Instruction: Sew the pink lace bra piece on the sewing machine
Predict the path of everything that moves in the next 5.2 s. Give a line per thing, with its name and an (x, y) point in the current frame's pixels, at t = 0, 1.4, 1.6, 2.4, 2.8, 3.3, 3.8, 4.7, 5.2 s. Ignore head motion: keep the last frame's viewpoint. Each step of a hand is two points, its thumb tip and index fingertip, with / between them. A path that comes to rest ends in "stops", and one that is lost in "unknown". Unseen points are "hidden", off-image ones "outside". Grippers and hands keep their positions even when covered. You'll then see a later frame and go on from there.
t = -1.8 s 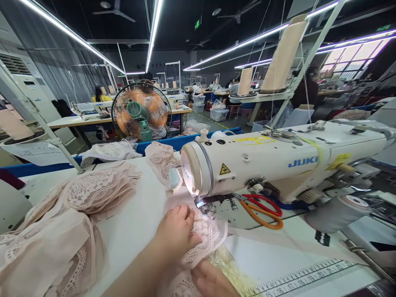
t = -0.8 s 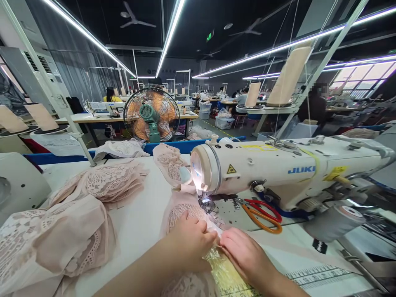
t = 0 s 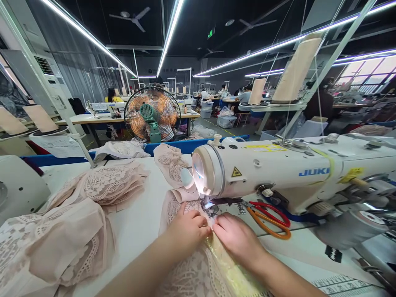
pink lace bra piece: (191, 256) (193, 251) (194, 254) (198, 256) (201, 255) (202, 257) (202, 257) (199, 248) (196, 242)
left hand: (200, 237)/(209, 233) (190, 215)/(197, 210) (199, 231)/(204, 227) unknown
right hand: (220, 226)/(220, 235) (224, 231)/(215, 229) (227, 248)/(222, 244) (214, 253)/(220, 269) (218, 249)/(212, 242) (220, 249)/(214, 237) (221, 242)/(212, 232) (219, 235)/(211, 224) (216, 231)/(209, 220)

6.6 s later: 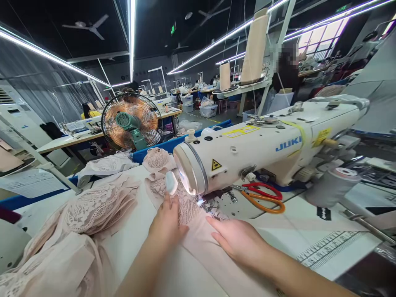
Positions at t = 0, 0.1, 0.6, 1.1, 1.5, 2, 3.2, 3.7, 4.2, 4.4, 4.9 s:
pink lace bra piece: (195, 235) (196, 235) (196, 226) (190, 213) (188, 214) (182, 207) (172, 190) (168, 177) (164, 168) (163, 165) (163, 165)
pink lace bra piece: (59, 268) (59, 268) (59, 268) (59, 268) (59, 268) (59, 268) (59, 268) (59, 268) (59, 268) outside outside
left hand: (184, 227)/(175, 196) (182, 223)/(173, 194) (175, 211)/(170, 193) (212, 244)/(216, 232) (200, 235)/(203, 233) (196, 227)/(205, 227) (202, 228)/(198, 214) (183, 200)/(179, 194) (119, 212)/(120, 204) (38, 264)/(28, 273) outside
right hand: (216, 233)/(208, 219) (216, 232)/(208, 220) (218, 234)/(209, 223) (225, 237)/(216, 234) (236, 251)/(222, 238) (226, 238)/(213, 227) (218, 238)/(210, 221) (221, 240)/(214, 232) (227, 238)/(220, 240) (223, 236)/(212, 235) (223, 239)/(213, 239)

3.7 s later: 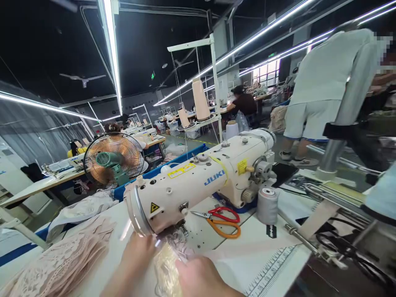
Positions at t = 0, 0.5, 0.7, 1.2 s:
pink lace bra piece: (130, 220) (130, 210) (130, 207) (130, 207)
pink lace bra piece: (37, 287) (37, 287) outside outside
left hand: (154, 239)/(154, 233) (85, 266)/(89, 257) outside outside
right hand: (187, 282)/(182, 274) (189, 279)/(185, 283) (185, 277)/(180, 278) (183, 281)/(180, 283)

